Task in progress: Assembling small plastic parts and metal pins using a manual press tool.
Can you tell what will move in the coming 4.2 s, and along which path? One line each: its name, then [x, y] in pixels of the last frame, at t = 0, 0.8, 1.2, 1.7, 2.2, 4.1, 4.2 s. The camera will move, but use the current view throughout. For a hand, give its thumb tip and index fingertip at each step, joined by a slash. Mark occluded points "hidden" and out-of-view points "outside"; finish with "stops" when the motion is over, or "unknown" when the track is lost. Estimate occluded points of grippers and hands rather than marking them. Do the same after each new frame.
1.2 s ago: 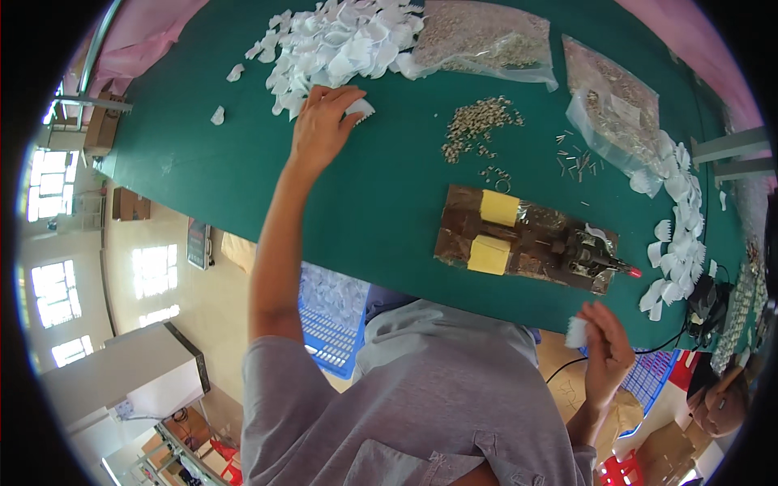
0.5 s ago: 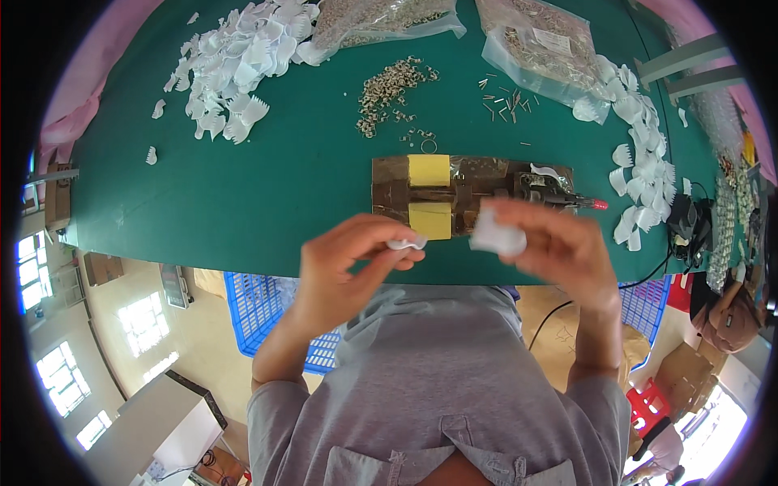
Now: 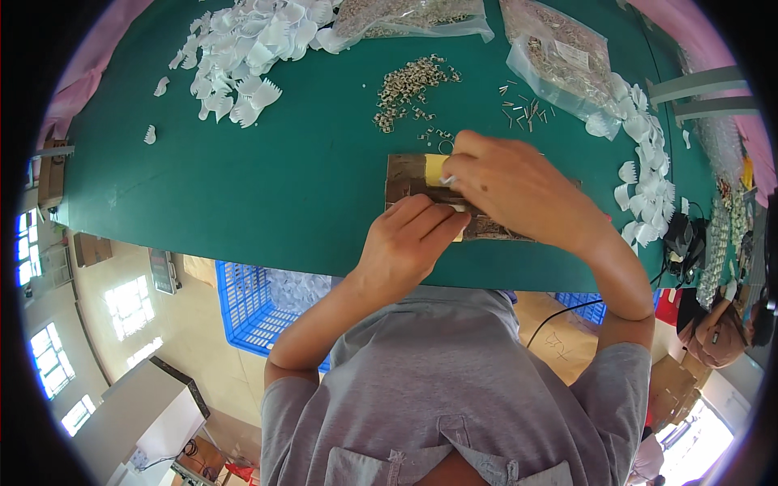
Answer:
white plastic hair claw half: [461, 210] [445, 204] [442, 202] [444, 201] stops
small metal pin: hidden hidden [550, 134] [536, 151] [460, 194] stops
left hand: [448, 239]/[464, 216] [437, 209]/[438, 165] [437, 211]/[437, 186] [438, 209]/[437, 185] [441, 209]/[442, 183] stops
right hand: [463, 179]/[456, 169] [462, 206]/[464, 195] [544, 141]/[546, 134] [535, 158]/[541, 155] [468, 195]/[470, 190] [484, 136]/[484, 128] [486, 133]/[486, 125]

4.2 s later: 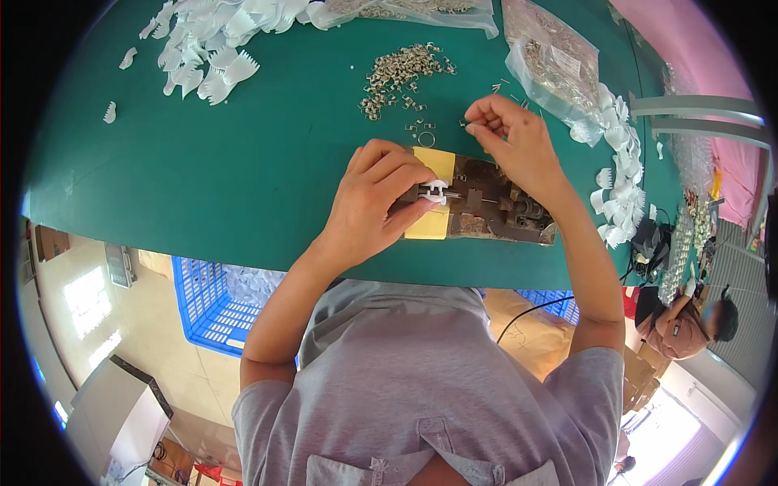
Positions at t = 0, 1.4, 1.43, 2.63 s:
small metal spring: [463, 124] [441, 179] [437, 183] [425, 187]
right hand: [473, 129]/[473, 121] [458, 170]/[459, 167] [454, 178]/[456, 175] [439, 192]/[445, 185]

